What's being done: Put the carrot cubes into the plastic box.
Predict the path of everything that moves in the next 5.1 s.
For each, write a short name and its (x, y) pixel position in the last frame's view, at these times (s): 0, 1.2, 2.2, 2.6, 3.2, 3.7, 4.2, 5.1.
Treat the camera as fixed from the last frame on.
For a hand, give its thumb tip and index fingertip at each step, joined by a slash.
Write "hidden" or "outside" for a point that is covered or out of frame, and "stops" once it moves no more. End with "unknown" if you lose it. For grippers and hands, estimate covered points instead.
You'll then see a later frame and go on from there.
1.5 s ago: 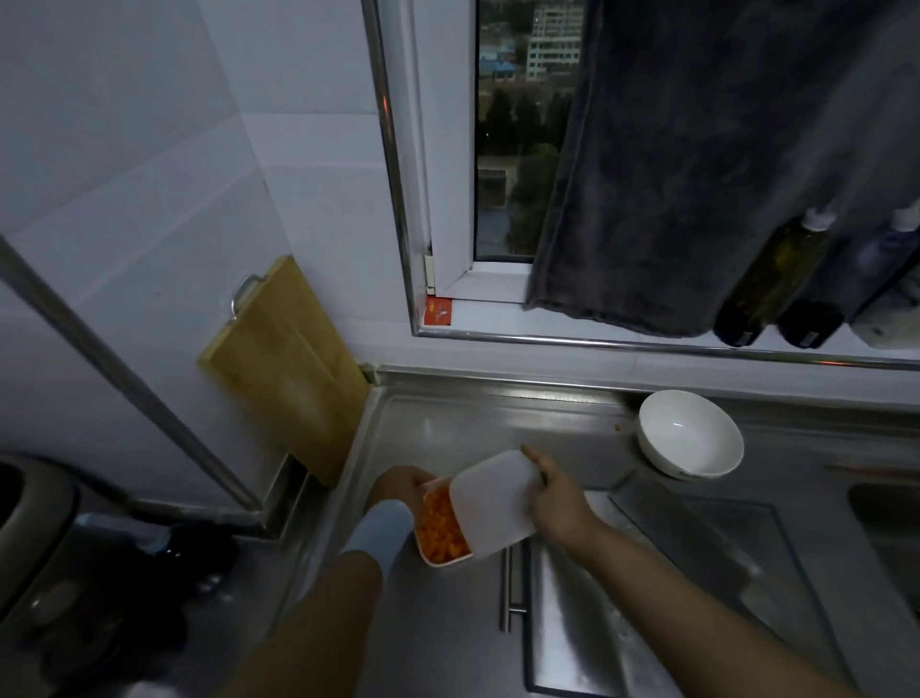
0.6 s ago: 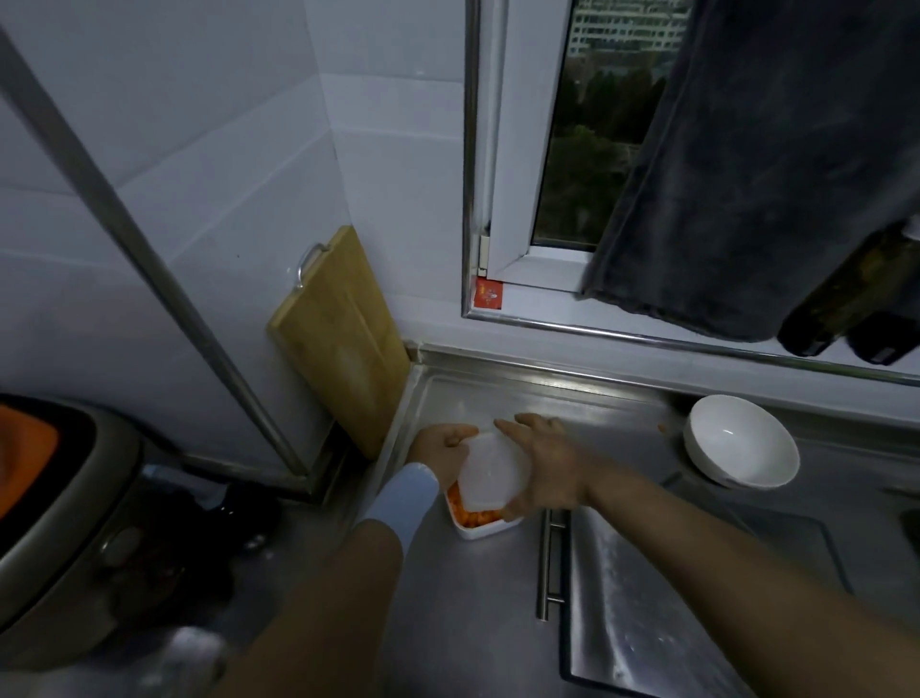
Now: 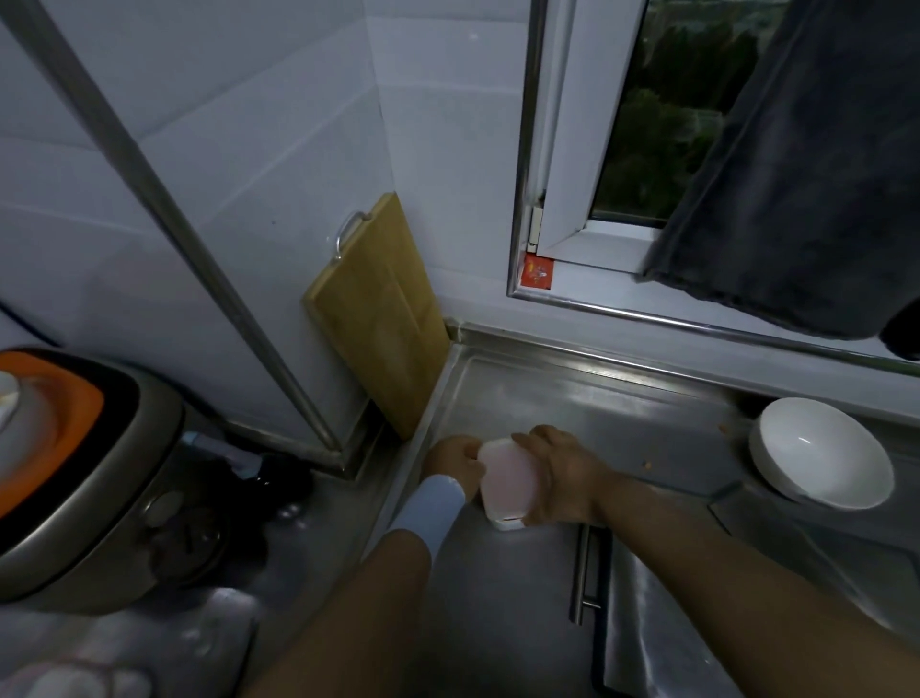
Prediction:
white plastic box of carrot cubes: (510, 499) (524, 495) (536, 453) (604, 403) (614, 398) stops
translucent plastic lid: (510, 476) (523, 472) (538, 438) (607, 389) (619, 387) stops
steel cleaver: (795, 550) (795, 550) (795, 550) (795, 550) (795, 550) (795, 550) (795, 550) (811, 568)
left hand: (477, 465)/(486, 450) (525, 467)/(516, 445) (540, 444)/(521, 401) (589, 409)/(591, 370) (661, 421)/(676, 414) (624, 478)/(631, 465) (633, 450)/(639, 461) (720, 598)/(703, 534)
right hand: (520, 526)/(516, 430) (527, 475)/(532, 432) (538, 468)/(566, 398) (608, 413)/(640, 366) (723, 426)/(722, 411) (729, 442)/(726, 440) (664, 491)/(660, 495) outside/(868, 656)

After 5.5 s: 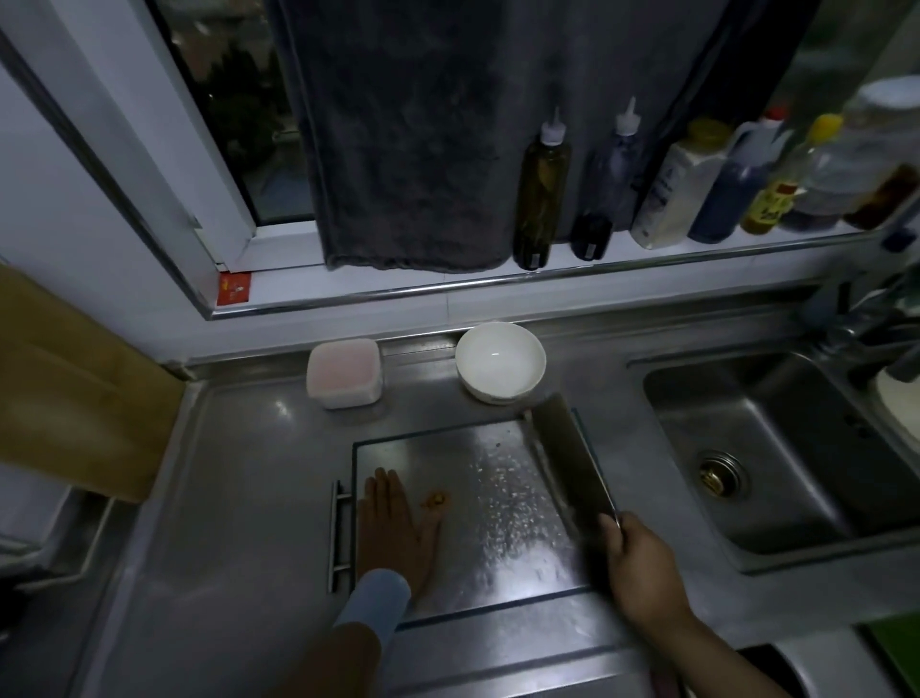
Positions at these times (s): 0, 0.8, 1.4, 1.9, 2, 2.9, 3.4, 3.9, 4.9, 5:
steel cleaver: (571, 463) (466, 493) (502, 493) (413, 499) (405, 501) (868, 564) outside outside outside outside
left hand: (436, 496)/(385, 468) (415, 492)/(385, 454) (426, 505)/(402, 467) (420, 502)/(378, 467) (418, 503)/(380, 466) (838, 521)/(824, 473) outside outside outside/(917, 659) outside
right hand: (607, 520)/(606, 540) (493, 545)/(496, 570) (507, 552)/(527, 578) (417, 574)/(431, 588) (413, 580)/(421, 588) (842, 614)/(844, 650) outside outside outside outside

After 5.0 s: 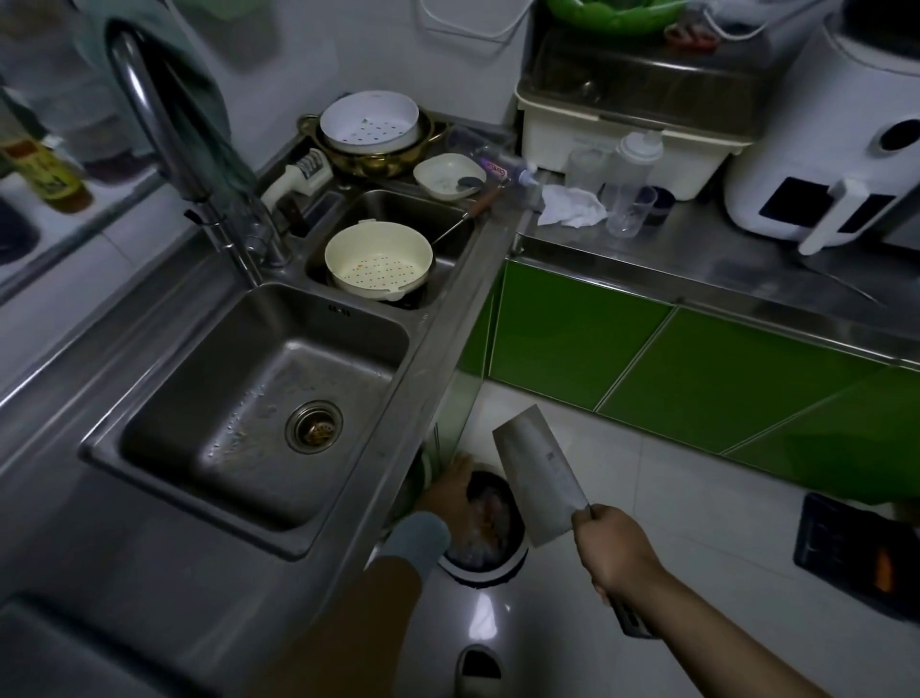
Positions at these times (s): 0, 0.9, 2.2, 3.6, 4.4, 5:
steel cleaver: (539, 474) (548, 500) (537, 464) outside outside outside
left hand: (467, 492)/(468, 456) (535, 509)/(532, 470) (423, 406)/(424, 379) outside outside outside
right hand: (584, 513)/(577, 540) (646, 573)/(619, 532) (592, 472)/(614, 508) outside outside outside

